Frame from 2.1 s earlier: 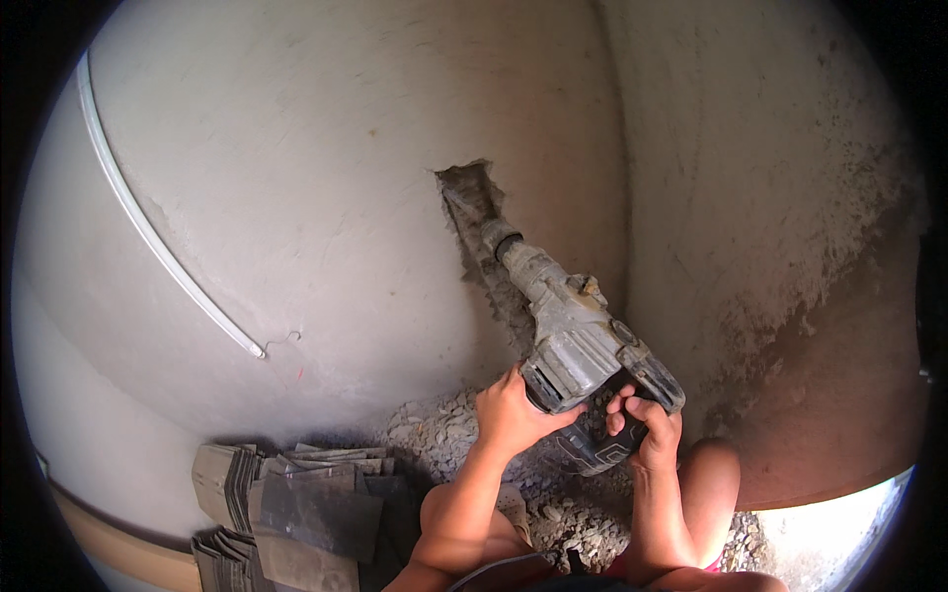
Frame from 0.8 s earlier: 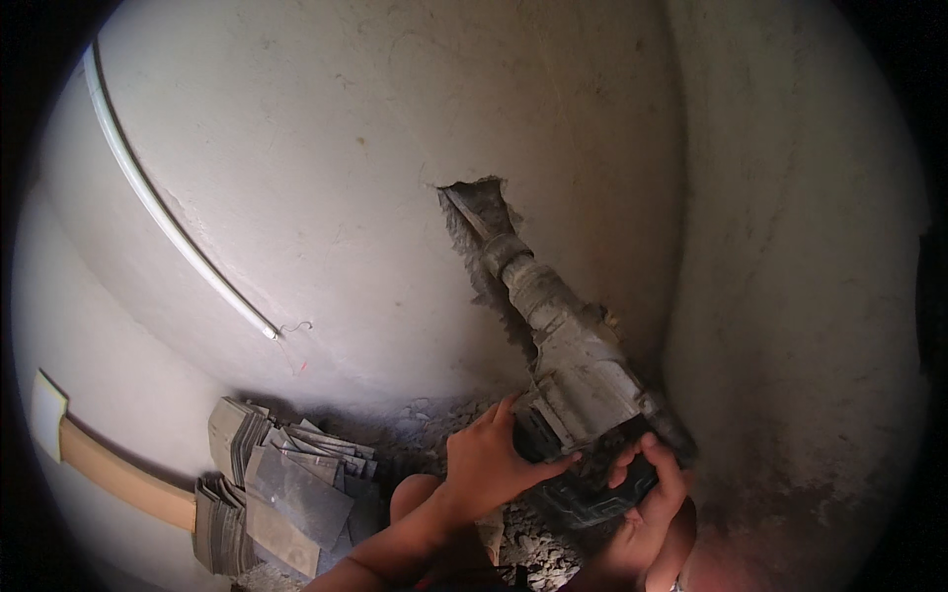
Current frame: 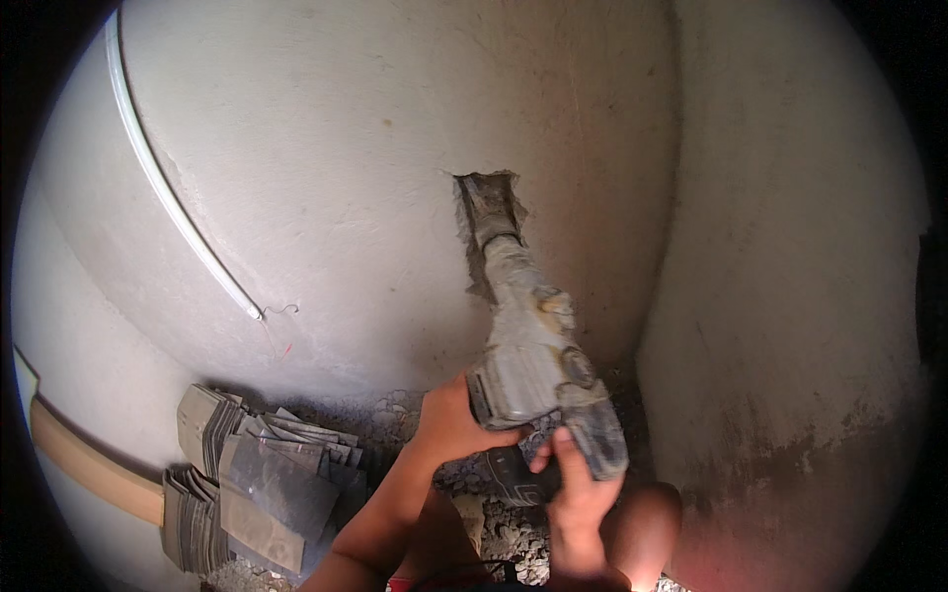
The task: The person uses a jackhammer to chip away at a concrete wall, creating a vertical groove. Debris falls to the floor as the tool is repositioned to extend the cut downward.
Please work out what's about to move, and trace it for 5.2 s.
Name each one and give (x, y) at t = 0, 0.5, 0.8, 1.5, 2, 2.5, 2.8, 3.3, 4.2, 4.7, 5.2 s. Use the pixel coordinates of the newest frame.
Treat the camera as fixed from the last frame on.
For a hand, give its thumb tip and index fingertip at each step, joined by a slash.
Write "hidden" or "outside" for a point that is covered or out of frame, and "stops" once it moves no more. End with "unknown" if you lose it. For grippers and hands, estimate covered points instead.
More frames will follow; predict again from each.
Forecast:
dusty gray cordless jackhammer: (536, 358) (532, 326) (487, 301) (567, 392) (579, 360) (583, 365) (581, 361) (568, 363) (562, 337) (550, 323) (555, 305)
left hand: (524, 432)/(492, 372) (556, 404)/(533, 354) (537, 383)/(526, 323) (591, 467)/(584, 399) (613, 455)/(599, 375) (614, 460)/(599, 373) (620, 459)/(605, 371) (607, 456)/(603, 373) (598, 420)/(598, 357) (589, 405)/(582, 336) (607, 391)/(594, 322)
right hand: (558, 433)/(557, 429) (534, 403)/(532, 414) (440, 391)/(474, 370) (550, 503)/(554, 492) (574, 495)/(569, 488) (556, 487)/(560, 483) (549, 489)/(555, 478) (534, 491)/(543, 482) (537, 434)/(540, 434) (524, 411)/(529, 415) (538, 381)/(544, 387)

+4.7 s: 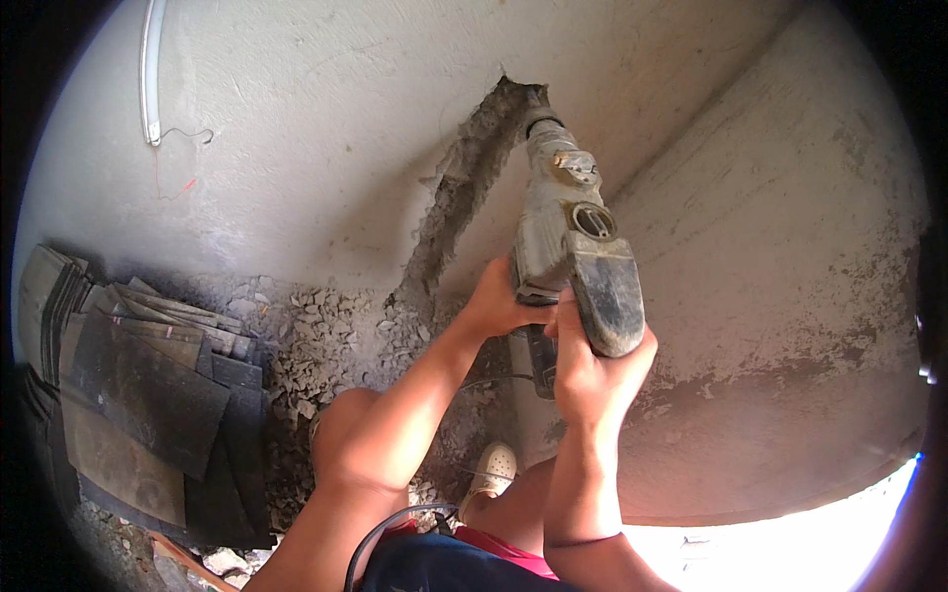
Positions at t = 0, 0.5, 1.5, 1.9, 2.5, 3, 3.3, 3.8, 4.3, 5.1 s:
dusty gray cordless jackhammer: (570, 231) (595, 217) (593, 273) (574, 265) (554, 261) (555, 258) (547, 254) (523, 255) (537, 265) (521, 265)
left hand: (563, 315)/(552, 256) (595, 303)/(571, 247) (568, 344)/(537, 289) (552, 319)/(524, 268) (532, 316)/(507, 266) (531, 319)/(505, 273) (521, 318)/(496, 270) (500, 328)/(482, 275) (520, 335)/(496, 275) (486, 324)/(479, 269)
right hand: (571, 296)/(566, 302) (623, 267)/(613, 275) (624, 357)/(618, 338) (611, 318)/(601, 316) (587, 318)/(582, 315) (592, 319)/(588, 318) (585, 318)/(580, 318) (530, 340)/(529, 337) (546, 346)/(544, 334) (530, 334)/(529, 321)

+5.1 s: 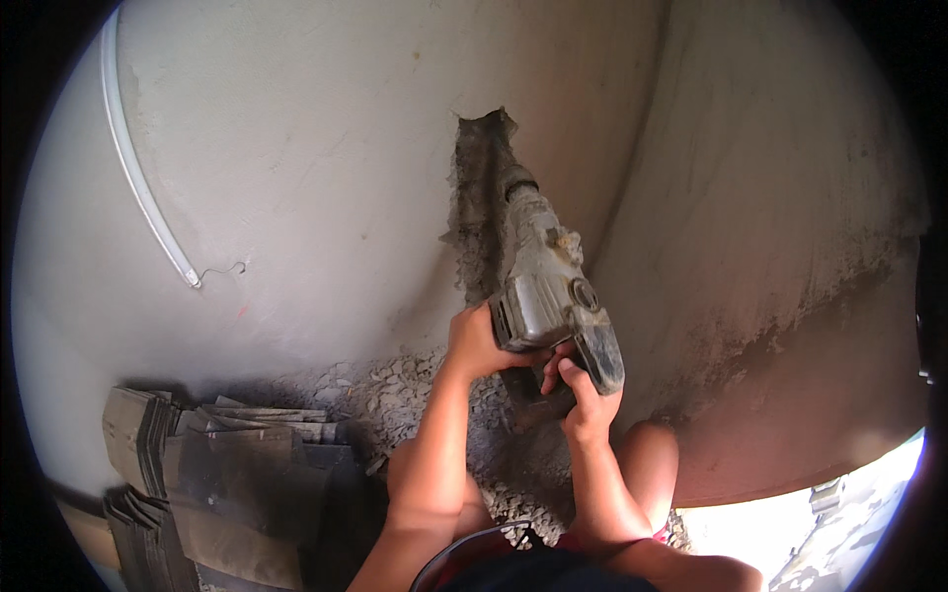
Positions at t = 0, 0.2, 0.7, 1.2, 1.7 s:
dusty gray cordless jackhammer: (544, 290) (551, 285) (598, 319) (596, 384) (618, 349)
left hand: (535, 354)/(514, 303) (546, 355)/(522, 302) (622, 381)/(587, 337) (624, 398)/(597, 411) (586, 348)/(546, 326)
right hand: (563, 357)/(561, 345) (567, 351)/(563, 351) (632, 369)/(627, 340) (598, 325)/(598, 337) (604, 312)/(615, 308)

